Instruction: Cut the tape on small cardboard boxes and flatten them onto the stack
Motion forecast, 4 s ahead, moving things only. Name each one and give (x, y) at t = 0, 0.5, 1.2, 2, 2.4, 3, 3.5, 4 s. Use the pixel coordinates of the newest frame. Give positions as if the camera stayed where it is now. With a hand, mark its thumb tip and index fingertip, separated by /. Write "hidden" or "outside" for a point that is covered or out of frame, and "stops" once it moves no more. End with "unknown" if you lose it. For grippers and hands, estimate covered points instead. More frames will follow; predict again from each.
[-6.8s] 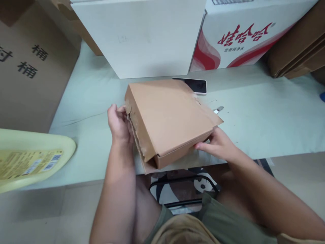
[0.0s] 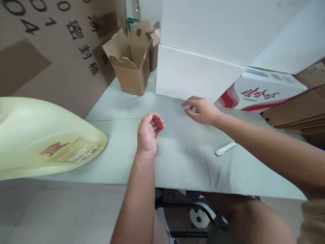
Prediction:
small brown cardboard box: (131, 65) (135, 74) (202, 144) (189, 139) (207, 125) (190, 144) (189, 144) (187, 146)
left hand: (152, 114)/(158, 119) (132, 114)/(138, 118) (192, 119)/(184, 115) unknown
right hand: (187, 110)/(182, 107) (140, 80)/(138, 80) (235, 150)/(238, 138) (247, 168)/(226, 144) (236, 168)/(238, 143) (229, 174)/(224, 157) (226, 172)/(219, 161) (225, 150)/(223, 145)

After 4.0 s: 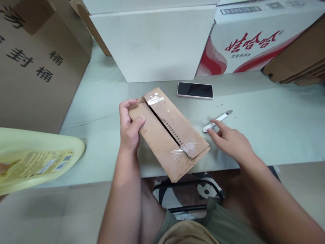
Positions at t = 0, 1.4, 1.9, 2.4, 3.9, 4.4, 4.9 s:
small brown cardboard box: (168, 134) (185, 135) (188, 135) (189, 131) (189, 133) (211, 108) (215, 107)
white utility knife: (217, 121) (259, 188) (273, 195) (268, 143) (229, 114) stops
left hand: (145, 119)/(134, 104) (152, 120)/(137, 107) (154, 120)/(138, 108) (142, 112)/(140, 106) unknown
right hand: (208, 129)/(209, 123) (231, 178)/(232, 176) (238, 179)/(235, 176) (263, 145)/(246, 133) (211, 161)/(198, 136) (206, 135)/(210, 121) (215, 128)/(224, 117)

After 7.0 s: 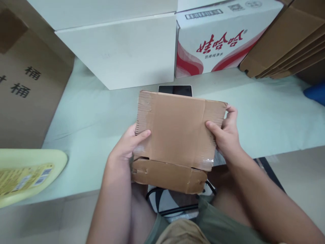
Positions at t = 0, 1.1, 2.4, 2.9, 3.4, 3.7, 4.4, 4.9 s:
small brown cardboard box: (177, 139) outside outside outside hidden hidden hidden hidden
small brown cardboard box: hidden (66, 44) (66, 44) (66, 44) (66, 44) (66, 44) (60, 46) (55, 70)
left hand: (151, 129)/(150, 123) (120, 115)/(122, 116) (123, 114)/(126, 117) (124, 113)/(128, 116) (105, 116)/(112, 118) (70, 125)/(86, 125) (64, 125)/(82, 126) (56, 133)/(69, 132)
right hand: (207, 120)/(216, 108) outside outside (294, 60)/(300, 46) unknown

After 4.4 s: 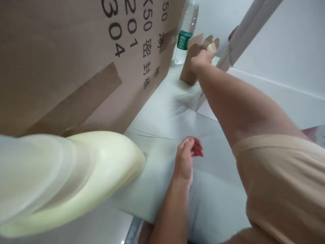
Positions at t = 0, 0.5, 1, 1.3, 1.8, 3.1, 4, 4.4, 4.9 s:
small brown cardboard box: (196, 61) (180, 76) (279, 200) (323, 214) (301, 213) (310, 217) (277, 186) (305, 180) (316, 198)
left hand: (196, 140)/(199, 145) (181, 141)/(184, 144) (213, 152)/(204, 134) (277, 167)/(261, 152) unknown
right hand: (177, 53)/(171, 62) (191, 78)/(189, 75) outside outside outside outside outside/(317, 202) outside outside

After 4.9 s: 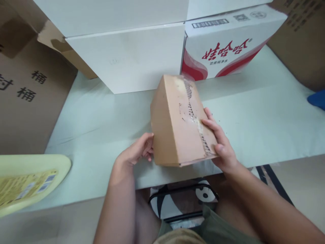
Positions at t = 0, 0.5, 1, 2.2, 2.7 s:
small brown cardboard box: (180, 122) (166, 143) (165, 143) (168, 142) (168, 142)
white utility knife: (201, 125) (201, 125) (201, 125) (213, 129) (201, 180)
right hand: (211, 147)/(199, 123) (192, 167)/(177, 144) (193, 164)/(179, 144) (214, 132)/(209, 123) (231, 167)/(206, 153)

